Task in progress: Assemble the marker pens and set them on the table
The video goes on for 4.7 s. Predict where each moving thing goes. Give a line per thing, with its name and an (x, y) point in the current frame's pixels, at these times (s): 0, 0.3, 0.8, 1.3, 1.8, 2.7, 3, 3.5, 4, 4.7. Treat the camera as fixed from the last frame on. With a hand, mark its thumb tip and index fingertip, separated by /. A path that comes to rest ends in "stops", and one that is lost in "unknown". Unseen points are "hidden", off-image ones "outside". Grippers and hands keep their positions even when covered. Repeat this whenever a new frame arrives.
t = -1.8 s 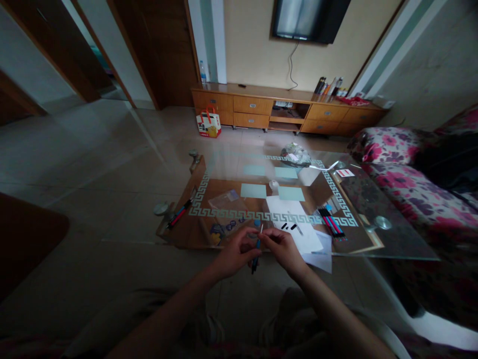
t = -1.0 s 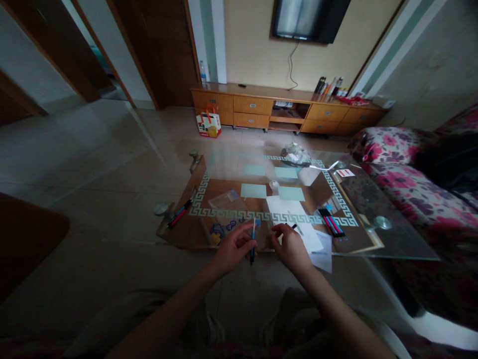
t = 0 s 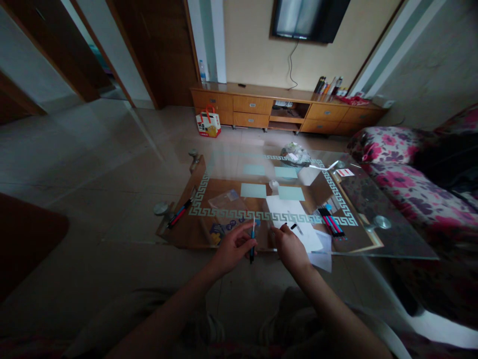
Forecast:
blue pen body: (252, 242) (253, 242) (253, 242) (253, 242) (253, 243) (255, 248) (256, 254) stops
left hand: (256, 241)/(255, 225) (256, 241)/(256, 225) (256, 241)/(256, 225) (256, 241)/(256, 225) (257, 242)/(257, 226) (260, 250)/(261, 234) (261, 254)/(263, 238) (261, 255)/(263, 239) stops
right hand: (281, 238)/(272, 231) (278, 237)/(272, 237) (277, 239)/(271, 235) (274, 238)/(273, 239) (268, 232)/(267, 229) (272, 227)/(272, 224) (272, 227)/(272, 223) (271, 227)/(270, 223) (269, 229)/(269, 226) (266, 234)/(265, 228)

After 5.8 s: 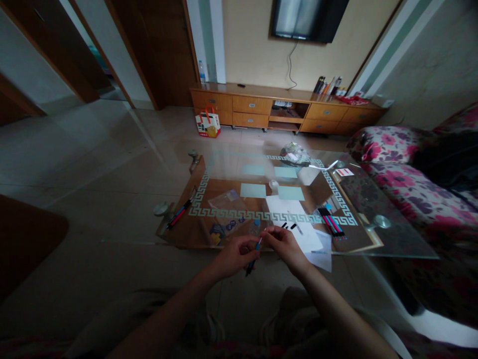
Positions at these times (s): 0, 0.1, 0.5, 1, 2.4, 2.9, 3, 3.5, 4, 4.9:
blue pen body: (255, 252) (256, 252) (255, 248) (254, 247) (254, 248) (255, 250) (255, 250) (256, 251) (255, 252) (252, 243)
black pen barrel section: (284, 225) (284, 225) (284, 225) (284, 225) (277, 217) (273, 221) (273, 221) (272, 224) (270, 227) (263, 234)
left hand: (261, 254)/(262, 244) (261, 253)/(261, 243) (260, 251)/(261, 240) (260, 250)/(261, 240) (260, 251)/(262, 241) (260, 253)/(262, 243) (261, 253)/(263, 243) (260, 254)/(263, 244) (261, 254)/(263, 244) (256, 245)/(257, 242)
right hand: (264, 233)/(263, 235) (263, 234)/(263, 235) (281, 220)/(279, 224) (291, 223)/(289, 218) (287, 217)/(285, 213) (282, 220)/(278, 216) (281, 220)/(278, 216) (279, 221)/(276, 218) (277, 223)/(274, 219) (271, 231)/(268, 227)

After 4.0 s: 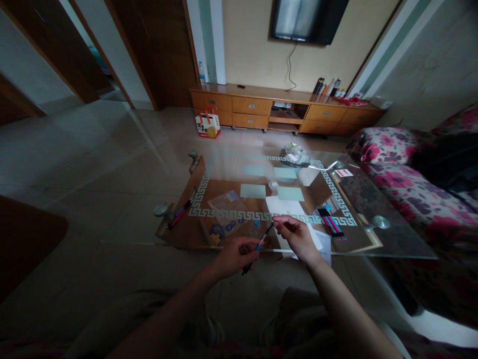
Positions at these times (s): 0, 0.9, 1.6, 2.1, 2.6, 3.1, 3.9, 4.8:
blue pen body: (255, 252) (252, 244) stops
black pen barrel section: (270, 227) (263, 235) (263, 236) (263, 238) (263, 238) (263, 239) stops
left hand: (260, 255)/(263, 245) (256, 246)/(256, 242) (254, 241)/(258, 241) (255, 241)/(257, 245) (255, 241)/(257, 249) (254, 241)/(256, 253) (257, 247)/(257, 245) (257, 248)/(255, 242)
right hand: (277, 223)/(274, 220) (271, 231)/(268, 228) (268, 237)/(266, 232) (266, 239)/(265, 236) (266, 239)/(265, 236) (267, 240)/(265, 236) (266, 238)/(267, 245) (265, 240)/(266, 241)

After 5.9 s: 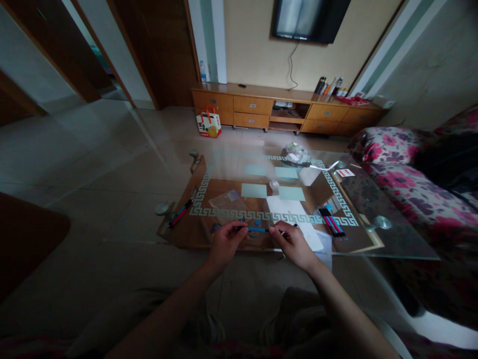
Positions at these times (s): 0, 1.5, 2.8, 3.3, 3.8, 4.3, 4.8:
blue pen body: (254, 229) (259, 253) (246, 235) stops
black pen barrel section: (295, 225) (295, 225) (293, 227) (276, 225) (269, 227) (268, 228) (266, 231)
left hand: (247, 229)/(246, 227) (264, 259)/(265, 254) (248, 240)/(252, 236) (248, 240)/(250, 232) (242, 237)/(248, 226) stops
right hand: (272, 230)/(273, 239) (264, 238)/(266, 247) (292, 233)/(291, 224) (281, 223)/(277, 221) (274, 229)/(274, 224) (272, 232)/(272, 226) (271, 234)/(270, 228)

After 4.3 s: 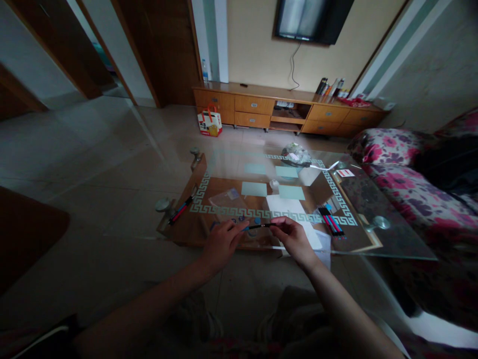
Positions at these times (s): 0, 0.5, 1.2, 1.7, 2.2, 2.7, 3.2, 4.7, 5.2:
blue pen body: (246, 228) (246, 230) (246, 234) (248, 237) (249, 237) (249, 239) (249, 239) (244, 243) (244, 242)
black pen barrel section: (268, 224) (266, 227) (263, 232) (260, 236) (260, 236) (259, 239) (258, 239) (254, 243) (253, 242)
left hand: (242, 234)/(249, 223) (242, 234)/(249, 224) (244, 237)/(248, 230) (247, 242)/(250, 232) (247, 241)/(248, 238) (247, 242)/(248, 239) (246, 243)/(249, 239) (248, 248)/(250, 243) (247, 246)/(249, 243)
right hand: (272, 228)/(272, 223) (271, 230)/(270, 224) (266, 236)/(265, 230) (263, 239)/(261, 234) (262, 239)/(259, 236) (262, 239)/(258, 241) (261, 239)/(261, 247) (280, 230)/(282, 220) (281, 236)/(284, 224)

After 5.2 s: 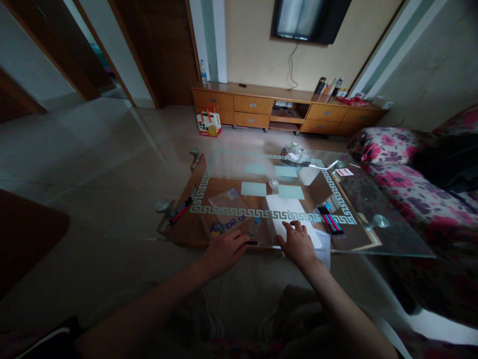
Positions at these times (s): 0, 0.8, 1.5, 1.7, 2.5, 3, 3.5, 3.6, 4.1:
small black pen tip cone: (284, 226) (282, 226) (263, 233) (262, 235) (259, 237) (258, 238) stops
right hand: (280, 235)/(284, 224) (284, 228)/(279, 223) (265, 234)/(265, 231) (264, 237)/(263, 233) (260, 239)/(260, 236) (259, 240)/(258, 237) (259, 240)/(258, 239) (258, 239)/(257, 240) (258, 239)/(260, 249)

